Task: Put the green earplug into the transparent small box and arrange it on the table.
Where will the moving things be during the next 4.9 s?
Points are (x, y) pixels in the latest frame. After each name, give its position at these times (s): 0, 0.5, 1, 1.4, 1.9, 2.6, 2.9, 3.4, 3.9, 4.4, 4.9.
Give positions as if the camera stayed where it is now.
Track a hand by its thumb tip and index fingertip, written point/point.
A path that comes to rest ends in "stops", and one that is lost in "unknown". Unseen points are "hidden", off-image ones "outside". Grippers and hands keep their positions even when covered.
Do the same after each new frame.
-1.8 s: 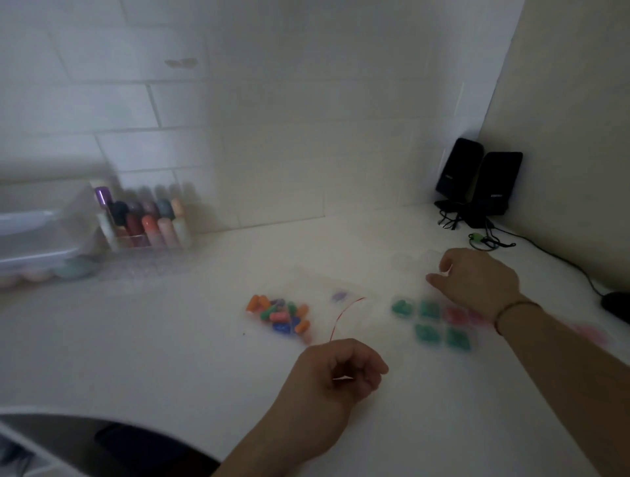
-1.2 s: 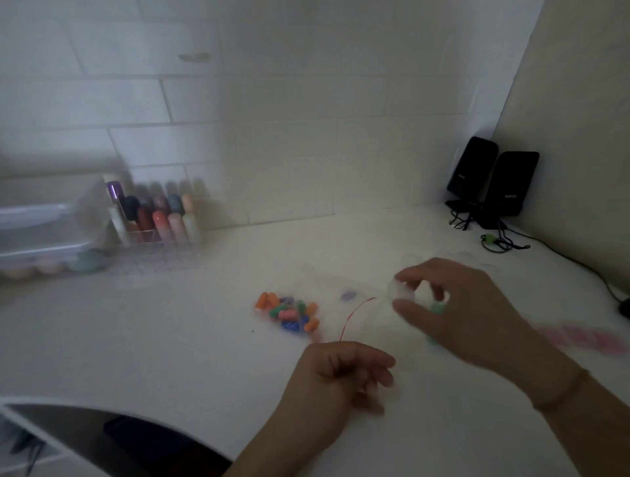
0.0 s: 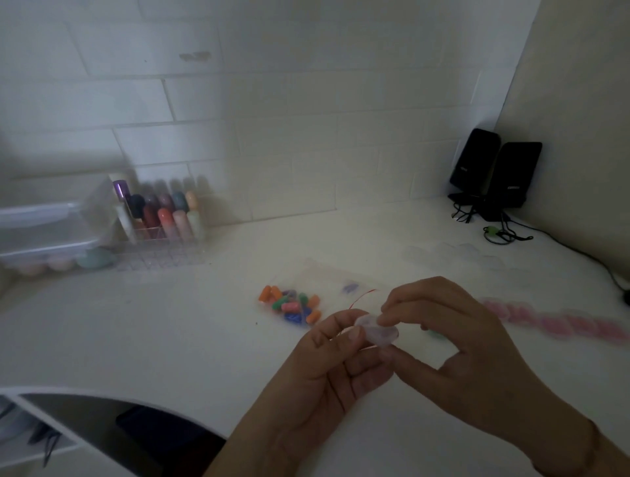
small transparent box: (377, 330) (390, 322) (396, 320) (398, 320) (400, 325) (400, 329) (416, 368) (260, 249) (252, 252) (259, 258) (276, 260)
green earplug: hidden hidden hidden hidden hidden hidden hidden hidden (299, 296) (314, 284) (335, 267)
clear zip bag of colorful earplugs: (319, 301) (319, 301) (319, 301) (319, 301) (319, 301) (319, 301) (319, 301) (319, 301) (304, 302) (297, 300) (298, 293)
left hand: (381, 349)/(386, 326) (388, 336)/(403, 323) (392, 329)/(420, 331) (401, 328)/(418, 321) (398, 327)/(420, 329) (401, 323)/(422, 332) (420, 366)/(438, 372) (262, 241)/(279, 233) (272, 258)/(270, 254) (261, 244)/(273, 255) (263, 231)/(301, 254)
right hand: (381, 341)/(379, 319) (405, 335)/(397, 299) (410, 328)/(396, 296) (422, 320)/(416, 318) (418, 323)/(418, 324) (424, 327)/(425, 342) (416, 315)/(425, 335) (364, 333)/(356, 322) (318, 301)/(299, 275) (302, 300)/(299, 286) (346, 271)/(339, 272)

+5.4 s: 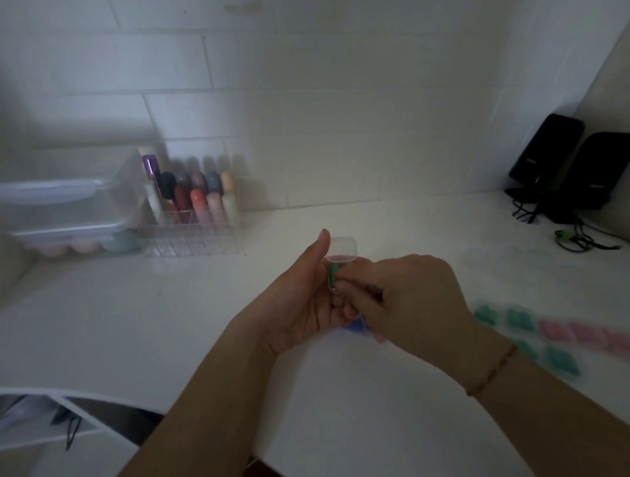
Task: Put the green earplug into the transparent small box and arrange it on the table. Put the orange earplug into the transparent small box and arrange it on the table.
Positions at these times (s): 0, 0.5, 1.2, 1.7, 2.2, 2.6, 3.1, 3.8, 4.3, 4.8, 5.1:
small transparent box: (341, 268) (306, 259) (310, 264) (310, 260) (428, 289) (522, 340) (594, 380) outside outside stops
small transparent box: hidden hidden hidden hidden hidden hidden hidden outside (620, 300) (586, 294) (613, 287)
green earplug: (334, 274) (298, 261) (305, 267) (302, 262) (413, 290) (501, 341) (569, 372) outside (615, 372) stops
green earplug: (337, 309) (337, 309) (335, 306) (399, 301) (512, 291) (533, 339) (588, 378) outside outside stops
clear zip bag of colorful earplugs: (371, 310) (367, 310) (350, 306) (366, 306) (371, 305) stops
left hand: (334, 231)/(378, 272) (312, 237)/(321, 247) (320, 241)/(328, 253) (313, 233)/(327, 248) (411, 242)/(453, 279) (490, 277)/(536, 325) (568, 391)/(578, 346) (606, 397)/(619, 404) (612, 411)/(598, 421) (591, 377)/(557, 398) (610, 343)/(601, 369)
right hand: (342, 281)/(338, 285) (407, 324)/(401, 321) (326, 318)/(334, 313) (403, 307)/(414, 316) (489, 311)/(504, 299) (542, 345)/(516, 339) (591, 349)/(580, 336) outside (622, 311)/(628, 308) (595, 313)/(590, 285) (606, 300)/(601, 266)

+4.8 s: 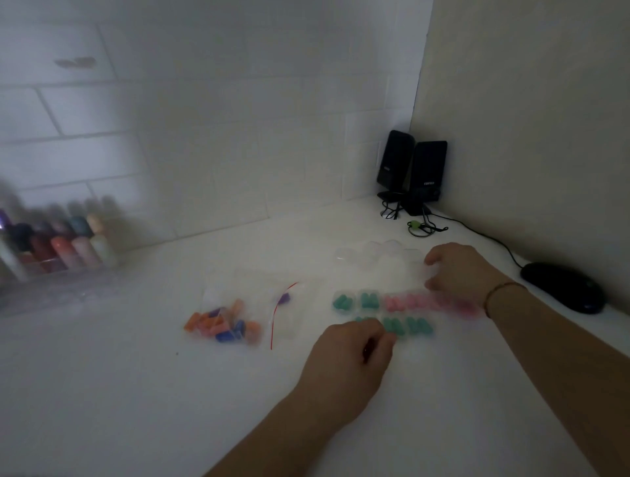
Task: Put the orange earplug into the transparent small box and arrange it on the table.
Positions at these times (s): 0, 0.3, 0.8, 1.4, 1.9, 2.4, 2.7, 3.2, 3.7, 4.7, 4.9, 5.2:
small transparent box: (423, 269) (410, 261) (375, 312) (383, 310) (395, 315) (385, 316) (386, 318) (409, 351) (234, 276) (182, 297) (195, 300) (192, 300)
orange earplug: hidden hidden hidden hidden hidden hidden hidden hidden hidden (292, 310) (256, 281) (193, 290)
left hand: (393, 333)/(372, 357) (390, 304)/(395, 325) (358, 304)/(398, 312) (376, 305)/(412, 318) (383, 308)/(412, 307) (391, 331)/(390, 299) (392, 328)/(382, 306) (413, 380)/(415, 334) (232, 282)/(256, 254) (162, 280)/(207, 279) (174, 281)/(218, 280) (176, 282)/(213, 280)
right hand: (430, 283)/(427, 261) (408, 271)/(402, 247) (389, 317)/(383, 302) (397, 317)/(392, 296) (401, 317)/(394, 298) (405, 319)/(404, 321) (406, 316)/(407, 326) (402, 301)/(396, 307) (324, 315)/(316, 318) (296, 321)/(298, 317) (259, 294)/(256, 282) (194, 298)/(179, 275)

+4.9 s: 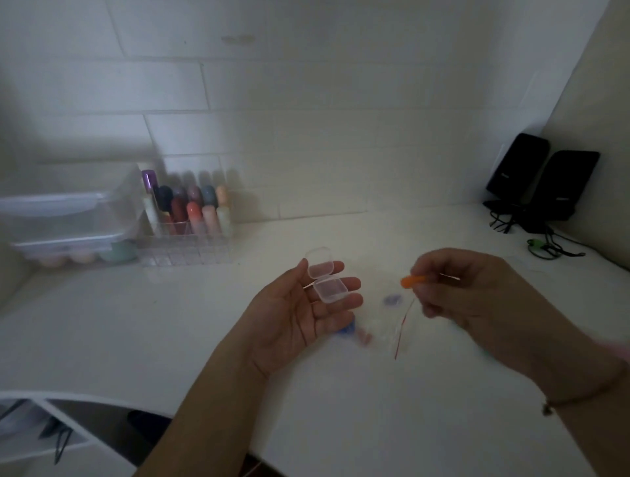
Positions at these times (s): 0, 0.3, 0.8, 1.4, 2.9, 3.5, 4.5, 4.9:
small transparent box: (330, 287) (329, 287) (328, 286) (301, 281) (349, 293) (383, 311) (549, 381) (612, 382)
orange earplug: (411, 281) (334, 277) (326, 290) (299, 283) (346, 296) (379, 316) (541, 379) (607, 382)
orange earplug: hidden hidden hidden (346, 301) (416, 292) (396, 311) (556, 385) (618, 383)
clear zip bag of colorful earplugs: (369, 317) (369, 317) (369, 317) (357, 310) (377, 319) stops
left hand: (311, 264)/(346, 270) (316, 265)/(342, 269) (314, 264)/(342, 269) (286, 259)/(315, 265) (335, 267)/(366, 275) (370, 279)/(405, 293) (555, 407)/(535, 316) outside/(597, 413)
right hand: (412, 296)/(413, 283) (335, 285)/(323, 260) (354, 268)/(359, 264) (376, 314)/(367, 295) (410, 308)/(419, 299) (407, 313)/(387, 310) (551, 377)/(554, 368) (606, 373)/(615, 362)

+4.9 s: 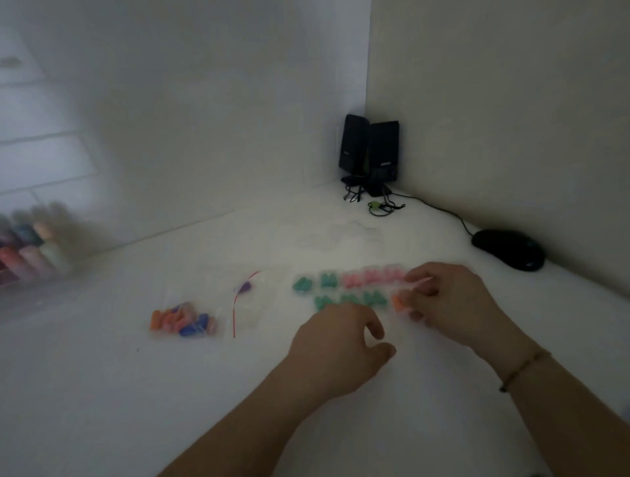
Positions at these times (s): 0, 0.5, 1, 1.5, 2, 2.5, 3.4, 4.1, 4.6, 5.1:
small transparent box: hidden hidden hidden (279, 242) (300, 242) (193, 268) (201, 291) (205, 297) (200, 313) (108, 282)
orange earplug: (399, 302) (389, 297) stops
left hand: (400, 342)/(385, 329) (392, 336)/(380, 325) (131, 259)/(137, 264) (147, 304)/(147, 309) (140, 295)/(138, 307) (191, 259)/(229, 276) (194, 291)/(224, 283) (209, 298)/(225, 295) (219, 328)/(245, 295) (132, 275)/(131, 266)
right hand: (397, 295)/(402, 284) (391, 281)/(401, 283) (247, 311)/(245, 303) (270, 281)/(263, 283) (296, 247)/(298, 229) (198, 283)/(198, 255) (235, 290)/(234, 283) (237, 295)/(241, 300) (228, 273)/(222, 276) (261, 308)/(252, 302)

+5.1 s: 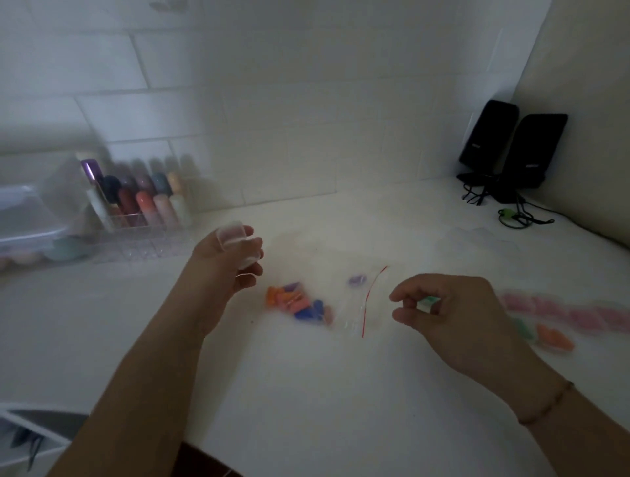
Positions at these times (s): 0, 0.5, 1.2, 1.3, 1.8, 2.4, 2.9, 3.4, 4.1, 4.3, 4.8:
small transparent box: (239, 248) (249, 252) (260, 263) (261, 262) (296, 273) (305, 293) (273, 270) (274, 274) (276, 276) (279, 278) (283, 282)
pink earplug: hidden hidden (313, 311) (327, 313) (404, 288) (304, 296) (269, 277) (270, 281) (273, 282) (276, 285) (279, 287)
clear zip bag of colorful earplugs: (327, 297) (327, 297) (313, 301) (319, 301) (337, 307) (335, 306) (334, 306) (315, 307) (304, 306) (314, 304) (319, 307)
left hand: (259, 245)/(258, 235) (287, 265)/(264, 239) (284, 280)/(274, 244) (282, 272)/(278, 250) (295, 249)/(313, 252) (301, 249)/(334, 273) (260, 231)/(291, 250) (265, 236)/(290, 256) (269, 238)/(293, 259) (273, 240)/(295, 259) (279, 243)/(299, 263)
right hand: (391, 312)/(392, 306) (378, 305)/(364, 302) (304, 320)/(311, 308) (317, 321)/(333, 318) (403, 296)/(420, 307) (312, 304)/(323, 303) (372, 316)/(375, 323) (296, 315)/(293, 308) (299, 306)/(318, 306) (310, 301)/(309, 302) (312, 306)/(308, 299)

